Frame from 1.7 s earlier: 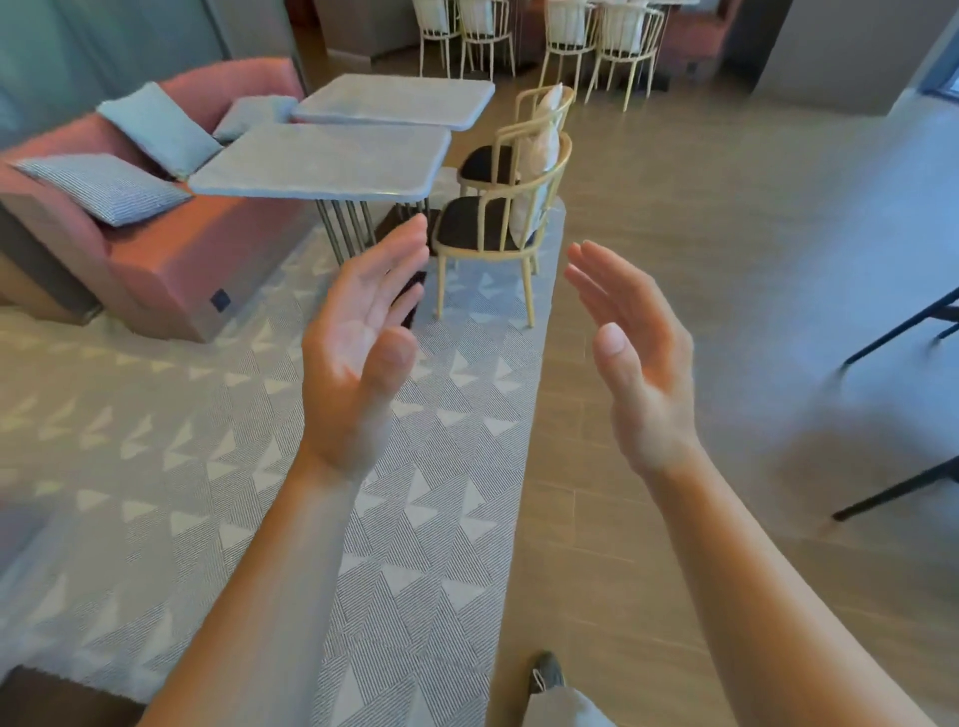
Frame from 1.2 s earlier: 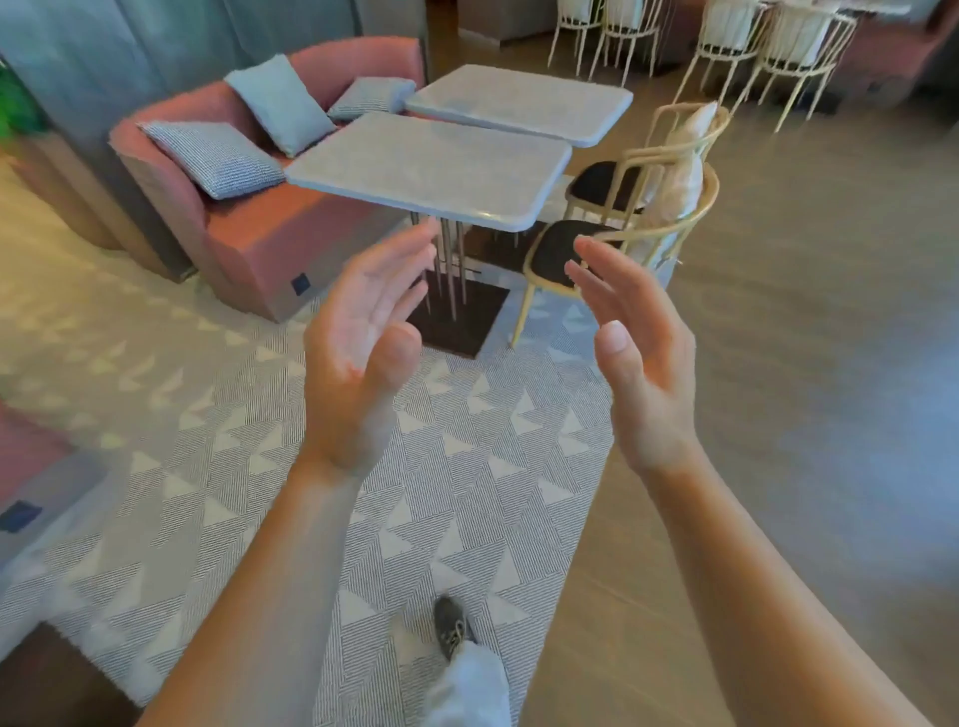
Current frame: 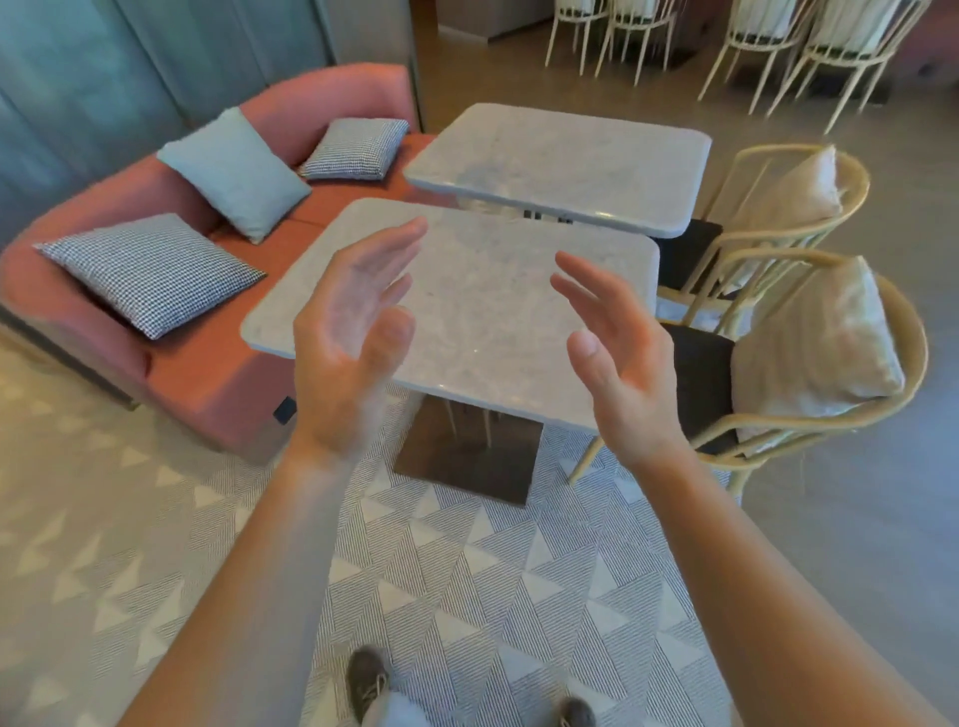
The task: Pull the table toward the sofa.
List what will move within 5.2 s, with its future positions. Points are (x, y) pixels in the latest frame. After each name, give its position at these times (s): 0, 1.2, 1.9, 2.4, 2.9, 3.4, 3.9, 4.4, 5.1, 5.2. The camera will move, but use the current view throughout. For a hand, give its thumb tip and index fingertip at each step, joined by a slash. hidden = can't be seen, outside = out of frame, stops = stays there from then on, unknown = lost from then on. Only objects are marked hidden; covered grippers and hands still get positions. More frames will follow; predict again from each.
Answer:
grey marble-top table: (472, 300) (431, 295) (441, 296) (450, 288) (454, 282) (454, 279) (455, 276) (455, 272) stops
left hand: (396, 289)/(415, 223) (392, 386)/(404, 339) (396, 382)/(404, 327) (398, 366)/(408, 313) (399, 359)/(410, 308) (397, 356)/(408, 303) (392, 350)/(406, 300) (387, 345)/(404, 295) stops
right hand: (577, 316)/(560, 255) (393, 358)/(424, 334) (391, 381)/(425, 339) (394, 366)/(428, 325) (397, 360)/(430, 319) (399, 355)/(429, 315) (392, 350)/(425, 311) (388, 345)/(423, 307) stops

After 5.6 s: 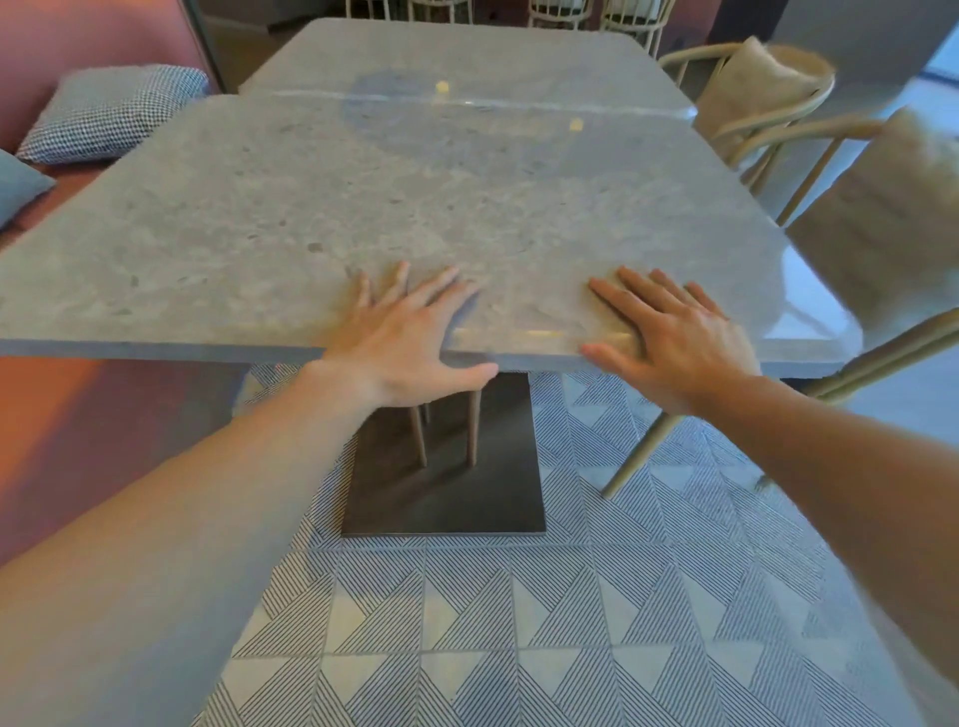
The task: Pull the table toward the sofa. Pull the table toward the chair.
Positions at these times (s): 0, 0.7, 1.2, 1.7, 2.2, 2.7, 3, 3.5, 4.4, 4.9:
left hand: (501, 375)/(475, 275) (659, 365)/(620, 265) (660, 366)/(616, 271) unknown
right hand: (578, 346)/(588, 279) (666, 363)/(663, 280) (673, 367)/(669, 284) unknown

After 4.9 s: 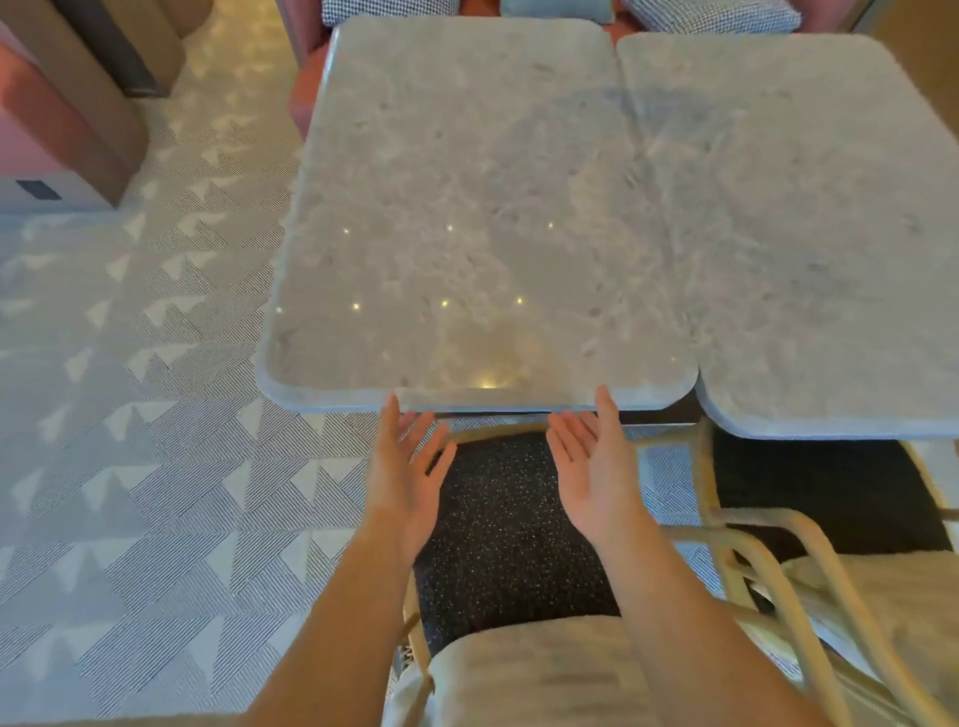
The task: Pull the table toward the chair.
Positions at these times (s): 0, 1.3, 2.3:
grey marble-top table: (477, 187) (469, 203) (466, 212)
left hand: (398, 396)/(423, 408) (430, 362)/(437, 360) (425, 391)/(435, 380)
right hand: (590, 393)/(575, 406) (603, 359)/(597, 359) (607, 388)/(604, 384)

